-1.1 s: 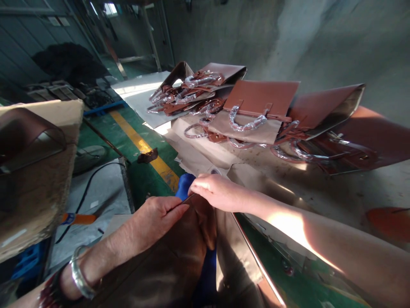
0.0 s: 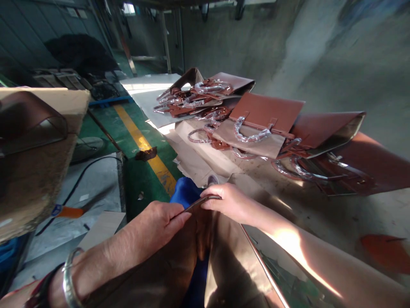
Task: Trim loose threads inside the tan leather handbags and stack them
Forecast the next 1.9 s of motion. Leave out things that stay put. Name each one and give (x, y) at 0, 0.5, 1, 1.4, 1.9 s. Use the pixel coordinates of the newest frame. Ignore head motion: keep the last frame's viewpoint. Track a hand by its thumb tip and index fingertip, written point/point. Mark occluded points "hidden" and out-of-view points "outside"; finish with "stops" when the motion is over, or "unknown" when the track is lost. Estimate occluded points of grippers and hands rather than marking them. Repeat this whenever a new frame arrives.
tan leather handbag: (189, 259) (191, 246) (188, 246) (188, 247) (193, 242)
left hand: (191, 213)/(179, 231) (184, 210)/(175, 226) (182, 206)/(175, 222) (180, 206)/(173, 223) (200, 201)/(191, 215)

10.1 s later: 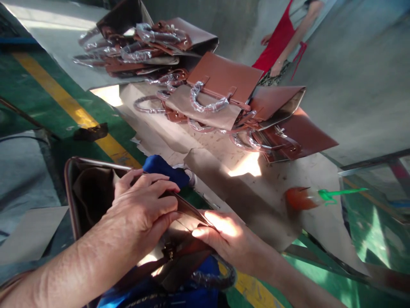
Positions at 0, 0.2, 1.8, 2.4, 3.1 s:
tan leather handbag: (147, 231) (149, 232) (126, 250) (107, 261) (104, 263)
right hand: (197, 229)/(190, 234) (199, 225)/(187, 231) (174, 229)/(199, 241) stops

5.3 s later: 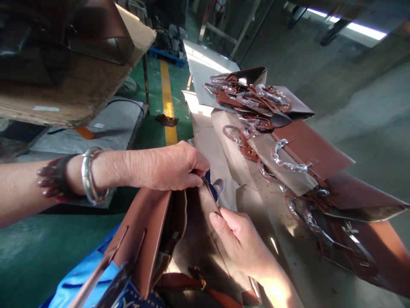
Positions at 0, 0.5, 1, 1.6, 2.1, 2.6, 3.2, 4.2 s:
tan leather handbag: (183, 240) (181, 238) (180, 238) (173, 232) (190, 206) (176, 200) (166, 240) (179, 233)
left hand: (199, 178)/(190, 182) (197, 177)/(190, 180) (196, 181)/(190, 183) (197, 180)/(190, 184) (176, 234)/(206, 189) (165, 235)/(187, 194) (124, 134)/(164, 140) (165, 206)/(178, 212)
right hand: (213, 215)/(227, 235) (208, 215)/(223, 231) (205, 199)/(217, 216) (199, 196)/(210, 209) unknown

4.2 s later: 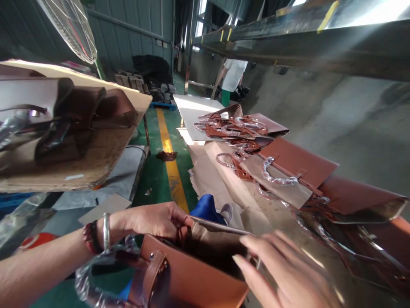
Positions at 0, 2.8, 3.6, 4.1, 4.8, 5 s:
tan leather handbag: (189, 269) hidden hidden (200, 284) (194, 281) (195, 281)

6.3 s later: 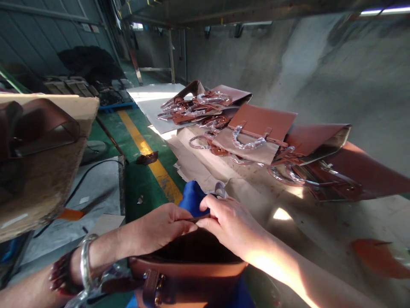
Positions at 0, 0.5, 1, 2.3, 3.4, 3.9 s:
tan leather handbag: (188, 268) (193, 268) (192, 269) (184, 268) (186, 271) (197, 264)
left hand: (200, 226)/(194, 241) (195, 227)/(202, 232) (192, 227)/(197, 233) (189, 228)/(195, 231) (195, 239)/(203, 237) (215, 232)/(215, 242)
right hand: (201, 220)/(205, 219) (212, 216)/(215, 213) (210, 216)/(209, 215) (209, 220)/(216, 230) (213, 213)/(216, 210) (211, 220)/(221, 231)

